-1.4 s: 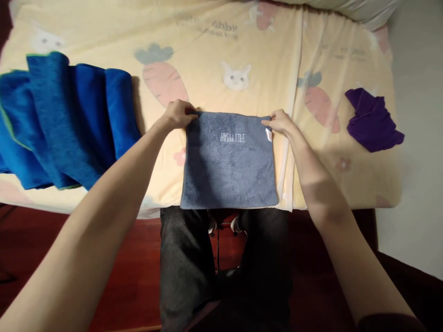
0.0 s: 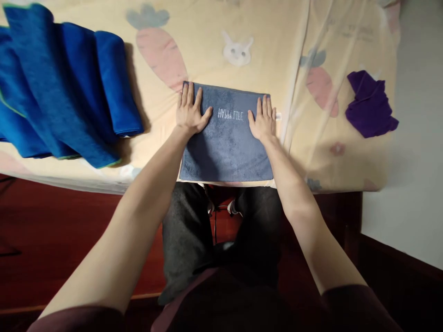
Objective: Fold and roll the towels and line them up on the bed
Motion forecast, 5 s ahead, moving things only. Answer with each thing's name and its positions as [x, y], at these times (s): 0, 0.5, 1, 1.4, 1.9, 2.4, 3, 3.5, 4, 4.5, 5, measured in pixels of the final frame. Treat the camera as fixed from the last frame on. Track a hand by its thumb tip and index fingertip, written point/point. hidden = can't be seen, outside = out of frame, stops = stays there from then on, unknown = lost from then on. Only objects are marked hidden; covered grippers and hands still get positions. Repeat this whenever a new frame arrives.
gray-blue towel: [227, 132] [227, 132] [227, 132] [229, 138] [228, 138] [227, 138] [227, 142] stops
left hand: [214, 108]/[206, 88] [211, 147]/[204, 126] [201, 187]/[197, 168] [190, 187]/[199, 173] [185, 182]/[197, 171] [182, 181]/[188, 169] [179, 170]/[184, 169] [178, 170]/[183, 170] [180, 172]/[183, 173] [193, 183]/[196, 174] [199, 184]/[199, 169]
right hand: [250, 112]/[255, 98] [245, 144]/[248, 126] [251, 186]/[256, 168] [269, 188]/[263, 178] [268, 184]/[261, 170] [269, 183]/[263, 175] [271, 176]/[265, 175] [271, 174]/[265, 173] [270, 174]/[265, 174] [273, 178]/[267, 176] [263, 182]/[259, 175]

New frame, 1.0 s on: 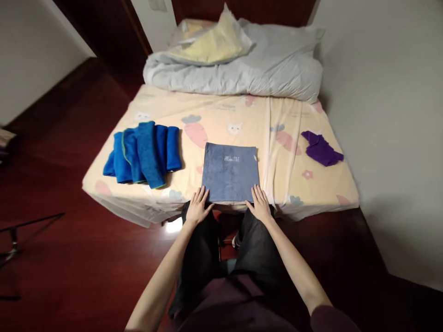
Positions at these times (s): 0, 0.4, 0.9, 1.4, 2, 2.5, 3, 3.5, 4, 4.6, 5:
left hand: [212, 203]/[210, 190] [204, 203]/[211, 194] [201, 200]/[210, 192] [199, 199]/[203, 191] [199, 190]/[200, 191] [198, 190]/[200, 192] [199, 191]/[200, 193] [207, 197]/[209, 192] [210, 201]/[211, 191] [199, 200]/[205, 189] [198, 197]/[202, 189]
right hand: [247, 201]/[250, 188] [261, 202]/[255, 195] [260, 200]/[253, 190] [260, 199]/[255, 193] [260, 192]/[257, 194] [260, 191]/[257, 193] [259, 191]/[258, 193] [261, 193]/[258, 193] [255, 198]/[252, 193] [260, 199]/[255, 190] [260, 196]/[256, 190]

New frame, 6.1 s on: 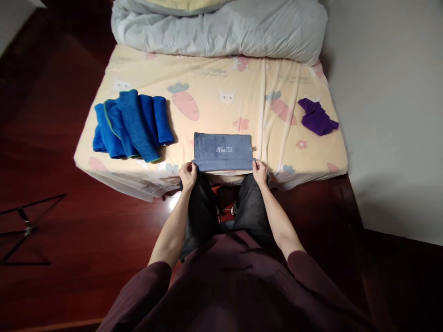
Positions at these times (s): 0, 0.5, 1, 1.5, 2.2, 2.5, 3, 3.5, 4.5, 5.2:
left hand: [193, 163]/[194, 165] [194, 164]/[196, 166] [196, 167]/[199, 161] [206, 169]/[203, 161] [195, 172]/[200, 160] [194, 169]/[197, 160] [194, 163]/[195, 162] [193, 164]/[193, 164] [201, 166]/[201, 161] [195, 171]/[199, 161]
right hand: [254, 162]/[252, 164] [253, 162]/[253, 164] [253, 164]/[249, 162] [246, 167]/[246, 161] [254, 167]/[248, 159] [254, 166]/[251, 160] [253, 162]/[254, 159] [253, 161]/[254, 160] [250, 165]/[247, 160] [252, 167]/[249, 160]

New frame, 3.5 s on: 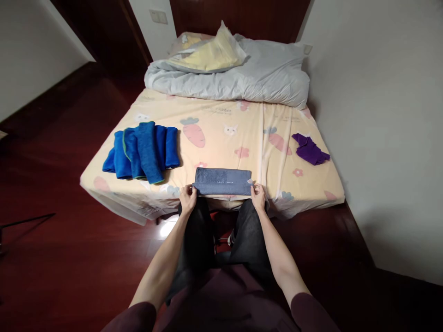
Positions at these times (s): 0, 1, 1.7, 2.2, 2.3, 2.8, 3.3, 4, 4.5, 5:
right hand: [252, 186]/[253, 185] [249, 190]/[246, 185] [251, 192]/[248, 185] [252, 188]/[252, 185] [252, 188]/[252, 186] [252, 186]/[253, 184] [251, 186]/[250, 187] [253, 190]/[251, 187] [253, 195]/[256, 187] [212, 168]/[216, 154]

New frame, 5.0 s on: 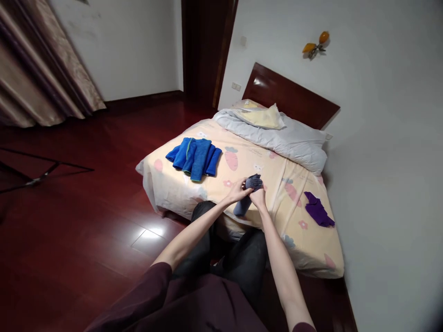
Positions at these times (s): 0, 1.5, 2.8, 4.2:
gray-blue towel: [246, 196] [215, 162] [213, 158] [214, 163]
left hand: [252, 189]/[252, 183] [215, 181]/[209, 175] [216, 182]/[217, 178] [222, 257]/[226, 258]
right hand: [246, 188]/[252, 180] [206, 157]/[216, 154] [219, 191]/[224, 187] [316, 221]/[314, 218]

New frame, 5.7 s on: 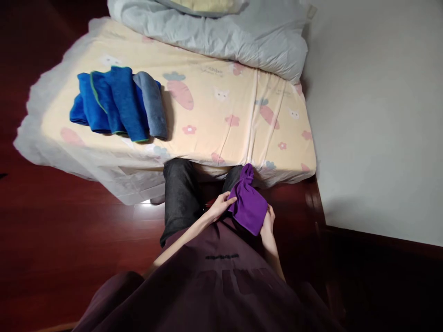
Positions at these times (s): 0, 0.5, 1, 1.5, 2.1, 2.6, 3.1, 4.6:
purple towel: [248, 203] [245, 201] [252, 210] [271, 213] [258, 173] [239, 167] [237, 126] [248, 95]
left hand: [240, 198]/[236, 200] [250, 236]/[254, 238] [239, 211]/[244, 213] [206, 185]/[210, 184] [149, 146]/[151, 148] [129, 89]/[125, 89] unknown

